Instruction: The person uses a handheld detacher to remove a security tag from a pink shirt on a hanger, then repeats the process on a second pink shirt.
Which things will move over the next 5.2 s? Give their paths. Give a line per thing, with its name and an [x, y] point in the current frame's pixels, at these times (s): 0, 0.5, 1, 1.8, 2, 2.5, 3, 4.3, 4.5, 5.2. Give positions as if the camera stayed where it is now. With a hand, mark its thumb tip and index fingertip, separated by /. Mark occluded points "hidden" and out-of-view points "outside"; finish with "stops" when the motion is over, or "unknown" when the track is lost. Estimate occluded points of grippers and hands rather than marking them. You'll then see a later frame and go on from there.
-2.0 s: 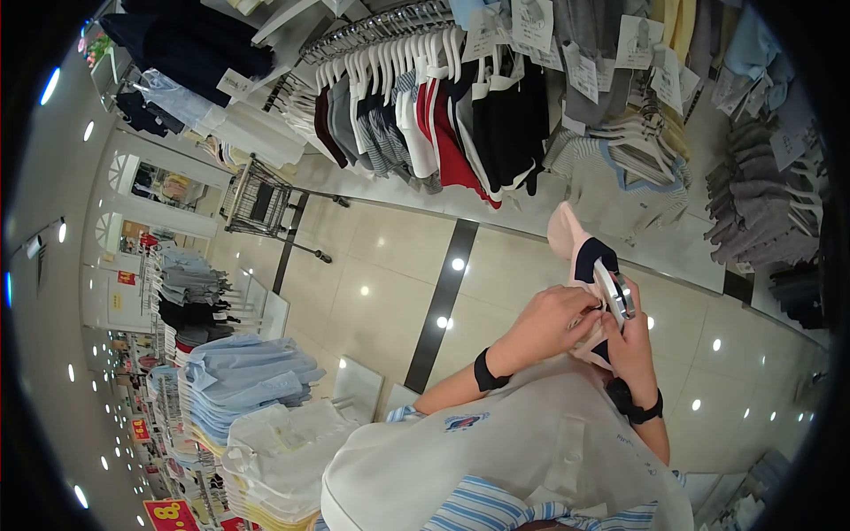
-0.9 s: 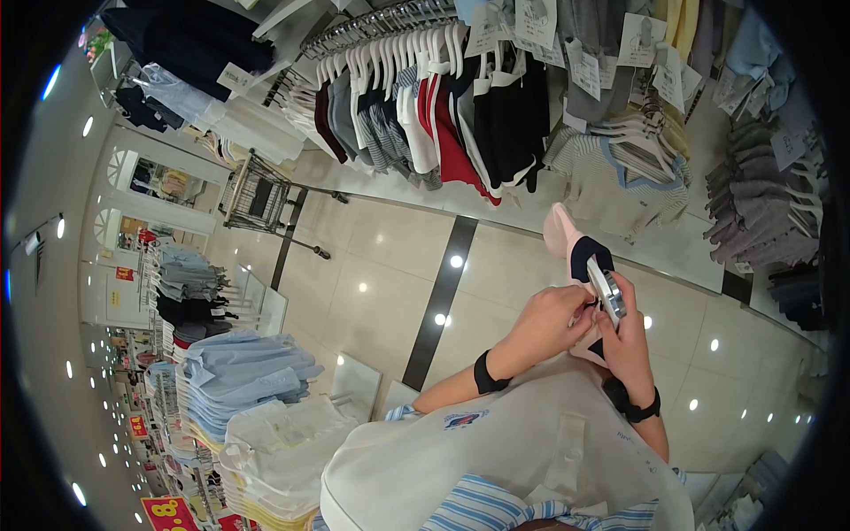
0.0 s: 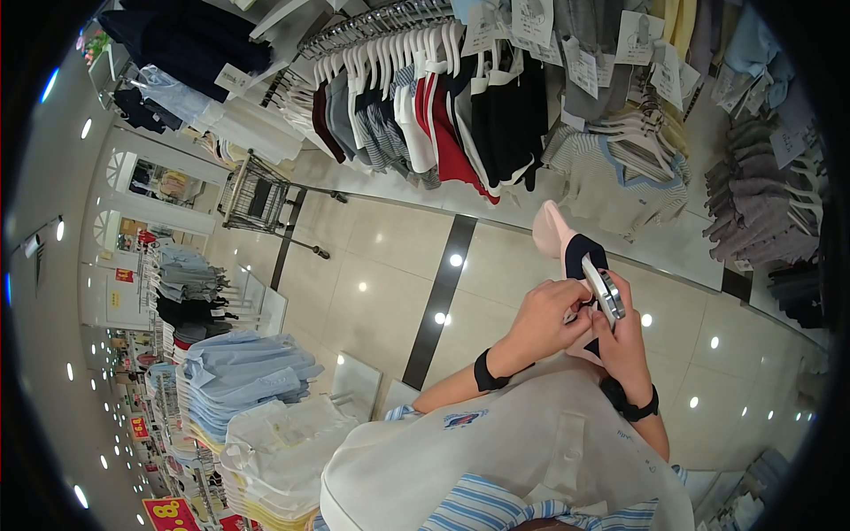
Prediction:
pink shirt with navy collar on a white hanger: [580, 265] [580, 266] [578, 270] [583, 269] [582, 267] [583, 264] [667, 294] [497, 275] [437, 268] [438, 270]
left hand: [587, 313]/[584, 301] [583, 314]/[583, 301] [581, 317]/[586, 304] [585, 317]/[589, 306] [586, 316]/[587, 304] [588, 312]/[588, 302] [652, 339]/[658, 330] [503, 318]/[503, 310] [446, 305]/[449, 300] [442, 311]/[444, 303]
right hand: [598, 313]/[603, 272] [598, 312]/[603, 271] [602, 313]/[606, 272] [604, 314]/[609, 272] [603, 315]/[608, 271] [605, 315]/[614, 272] [669, 346]/[686, 307] [515, 316]/[515, 276] [456, 307]/[454, 270] [446, 312]/[456, 275]

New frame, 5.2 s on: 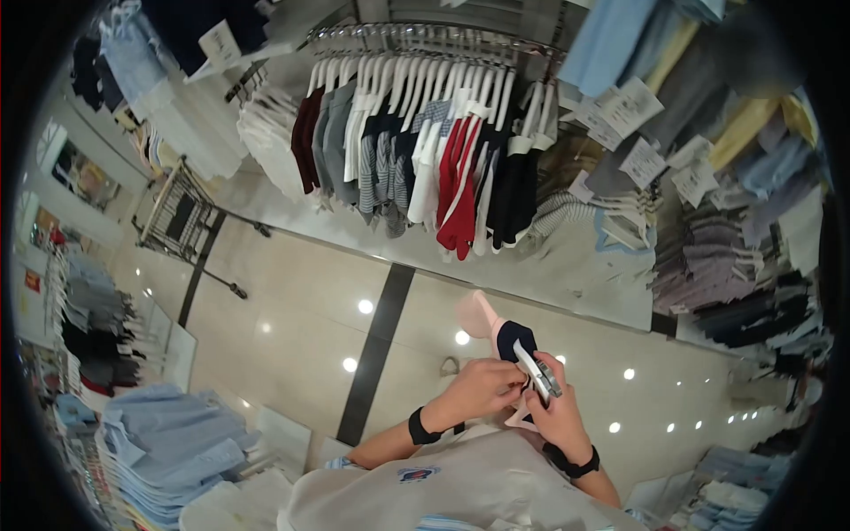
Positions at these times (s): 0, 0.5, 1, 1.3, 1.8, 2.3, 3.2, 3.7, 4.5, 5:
pink shirt with navy collar on a white hanger: [511, 348] [640, 384] [691, 391] [682, 384] [604, 343] [532, 307] [666, 363] [712, 389] [659, 360] [568, 324]
left hand: [519, 390]/[518, 382] [633, 419]/[636, 410] [672, 424]/[677, 415] [672, 419]/[673, 408] [608, 380]/[610, 369] [552, 343]/[558, 334] [669, 399]/[680, 389] [702, 420]/[710, 411] [651, 398]/[657, 389] [580, 370]/[582, 358]
right hand: [532, 392]/[540, 353] [643, 417]/[656, 387] [684, 424]/[698, 397] [677, 418]/[689, 391] [618, 379]/[625, 345] [572, 345]/[582, 306] [679, 403]/[679, 371] [715, 418]/[714, 387] [662, 391]/[673, 355] [595, 363]/[610, 327]

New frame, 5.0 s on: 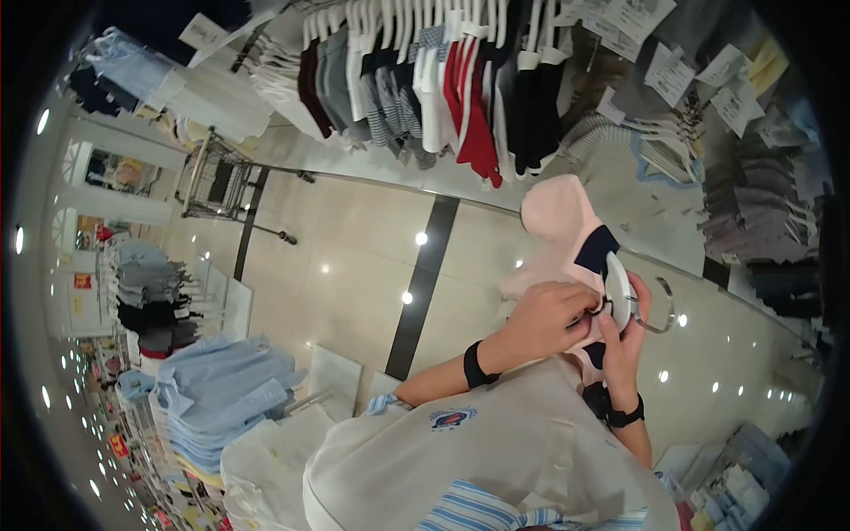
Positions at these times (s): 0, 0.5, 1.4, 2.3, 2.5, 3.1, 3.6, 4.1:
pink shirt with navy collar on a white hanger: [575, 263] [600, 264] [732, 322] [689, 342] [672, 321] [570, 227] [566, 232] [671, 299]
left hand: [587, 319]/[589, 306] [591, 315]/[597, 305] [711, 366]/[714, 361] [684, 379]/[684, 376] [673, 360]/[671, 356] [585, 280]/[582, 271] [573, 281]/[571, 273] [663, 347]/[666, 338]
right hand: [602, 314]/[627, 271] [604, 309]/[634, 271] [723, 363]/[734, 331] [696, 370]/[704, 336] [687, 348]/[693, 312] [598, 268]/[609, 230] [588, 269]/[602, 236] [681, 339]/[693, 308]

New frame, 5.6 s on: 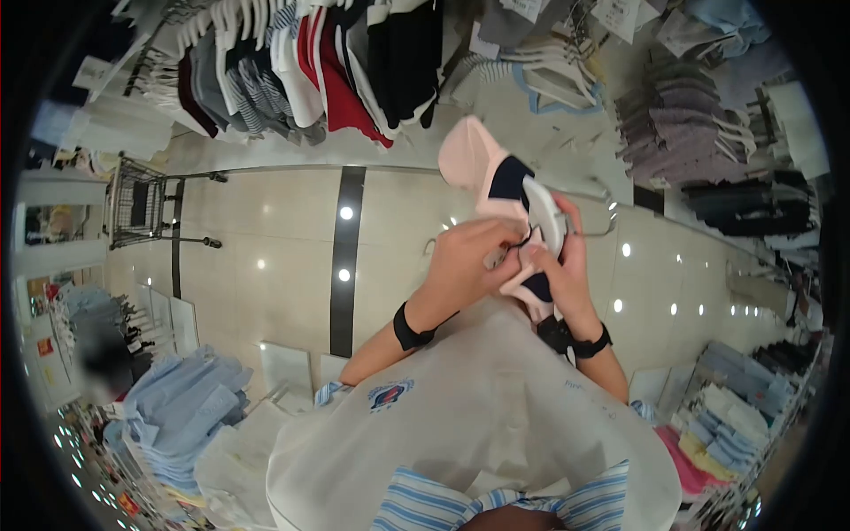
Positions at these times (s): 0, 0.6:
right hand: [532, 248]/[549, 191] [569, 244]/[571, 184]

